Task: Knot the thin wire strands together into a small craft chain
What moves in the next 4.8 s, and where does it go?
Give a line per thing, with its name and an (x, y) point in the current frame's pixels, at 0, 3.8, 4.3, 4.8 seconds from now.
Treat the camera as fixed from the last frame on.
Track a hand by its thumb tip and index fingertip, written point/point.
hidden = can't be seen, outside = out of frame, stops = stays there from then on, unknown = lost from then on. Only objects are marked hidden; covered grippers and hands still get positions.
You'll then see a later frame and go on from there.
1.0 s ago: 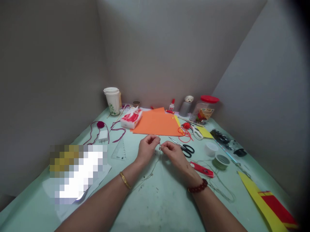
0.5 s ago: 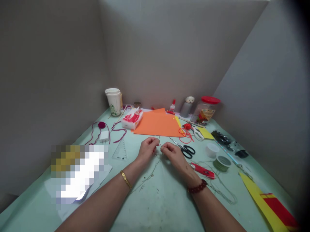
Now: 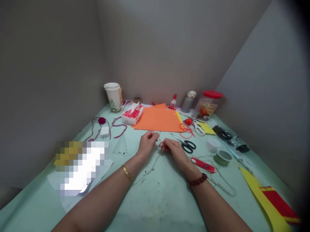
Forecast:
thin green wire strands with beads: (159, 146) hidden (206, 157) (169, 144)

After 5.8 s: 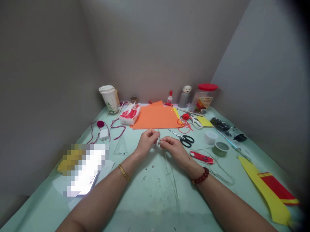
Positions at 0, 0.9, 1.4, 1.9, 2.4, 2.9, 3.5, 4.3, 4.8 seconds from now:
thin green wire strands with beads: (159, 142) (165, 142) (165, 141) (164, 141) (165, 141) (165, 141) (166, 143) (164, 142) (165, 140)
left hand: (160, 133)/(157, 139) (165, 143)/(164, 143) (165, 141)/(164, 143) (163, 141)/(162, 142) (165, 140)/(164, 142) (167, 141)/(165, 143) (169, 144)/(166, 148) (163, 141)/(163, 144) (160, 139)/(163, 140)
right hand: (161, 141)/(162, 146) (167, 137)/(167, 140) (167, 136)/(167, 140) (166, 141)/(167, 144) (167, 136)/(169, 140) (167, 137)/(167, 140) stops

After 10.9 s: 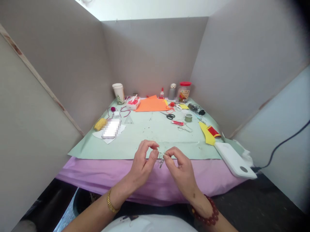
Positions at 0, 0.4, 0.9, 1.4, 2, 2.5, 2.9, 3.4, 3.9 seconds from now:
left hand: (157, 151)/(158, 150) (158, 152)/(159, 156) (159, 153)/(160, 156) (161, 154)/(161, 153) (159, 156)/(161, 158) (163, 155)/(162, 155) (160, 155)/(159, 156) (159, 156)/(158, 158) (159, 158)/(159, 159)
right hand: (167, 156)/(168, 162) (166, 156)/(167, 162) (166, 157)/(167, 163) (166, 156)/(167, 162) (166, 156)/(166, 164) (166, 154)/(167, 161) (169, 156)/(166, 154) (165, 156)/(162, 157) (165, 157)/(163, 161)

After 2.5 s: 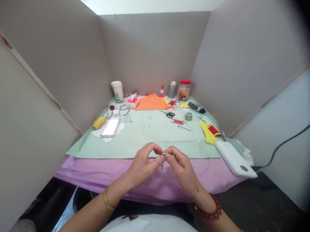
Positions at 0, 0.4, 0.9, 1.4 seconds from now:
right hand: (166, 153)/(167, 160) (169, 155)/(166, 154) (165, 155)/(161, 157) (165, 156)/(163, 161)

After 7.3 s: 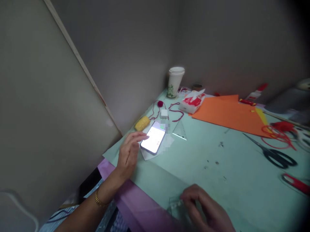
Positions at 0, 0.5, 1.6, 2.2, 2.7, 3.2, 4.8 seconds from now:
thin green wire strands with beads: (178, 201) outside (192, 209) (193, 186) (195, 188) hidden (193, 188)
left hand: (138, 142)/(150, 138) outside/(216, 231) (188, 206)/(191, 206) (167, 134)/(162, 125) (169, 129)/(162, 115) (166, 128)/(165, 118) (144, 123)/(147, 122)
right hand: (188, 197)/(187, 204) outside (195, 204)/(195, 212) (202, 186)/(201, 192) (202, 188)/(201, 194) unknown

